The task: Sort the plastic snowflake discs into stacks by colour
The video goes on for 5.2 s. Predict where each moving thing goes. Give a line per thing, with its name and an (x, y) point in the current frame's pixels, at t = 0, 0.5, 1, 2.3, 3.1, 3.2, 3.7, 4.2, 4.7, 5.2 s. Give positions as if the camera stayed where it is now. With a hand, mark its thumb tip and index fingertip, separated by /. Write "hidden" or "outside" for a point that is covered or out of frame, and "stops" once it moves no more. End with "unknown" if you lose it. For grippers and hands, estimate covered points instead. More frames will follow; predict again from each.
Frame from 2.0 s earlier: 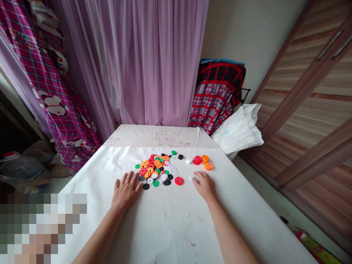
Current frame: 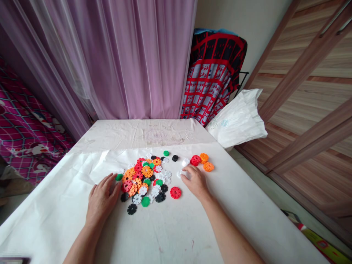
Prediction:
white snowflake disc: hidden hidden hidden (173, 172) (181, 174) stops
right hand: (184, 174)/(182, 171) (181, 176)/(178, 174) (182, 177)/(180, 175) (174, 175)/(171, 170) (183, 176)/(178, 172) (183, 177)/(178, 173) (171, 181)/(167, 180) (167, 184)/(160, 185) (155, 197)/(157, 192) (155, 196)/(154, 190)

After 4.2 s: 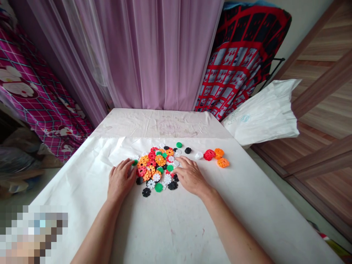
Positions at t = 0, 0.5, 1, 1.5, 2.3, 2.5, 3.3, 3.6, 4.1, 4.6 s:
white snowflake disc: hidden (168, 180) (167, 180) (193, 164) (193, 166) (193, 166) hidden hidden hidden hidden
white snowflake disc: hidden hidden hidden hidden hidden hidden (187, 168) (197, 163) (194, 165) hidden
right hand: (179, 173)/(172, 174) (167, 184)/(169, 180) (167, 183)/(166, 177) (189, 168)/(189, 161) (194, 168)/(194, 161) (194, 167)/(193, 162) (187, 170)/(184, 166) (197, 166)/(195, 162) (194, 168)/(192, 164) (175, 170)/(170, 168)

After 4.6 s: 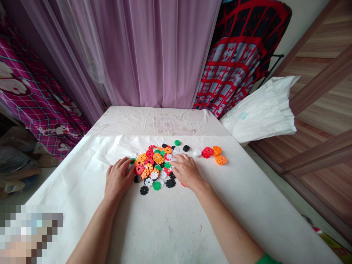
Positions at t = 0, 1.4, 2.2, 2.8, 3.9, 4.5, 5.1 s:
right hand: (173, 168)/(168, 166) (193, 164)/(193, 162) (193, 167)/(190, 161) (192, 167)/(190, 163) (196, 163)/(193, 159) (194, 165)/(193, 163) (197, 167)/(197, 168)

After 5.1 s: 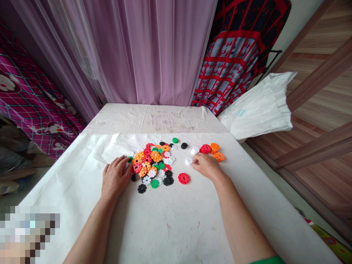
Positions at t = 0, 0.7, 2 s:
right hand: (195, 164)/(195, 166) (173, 160)/(170, 157) (178, 163)/(175, 159)

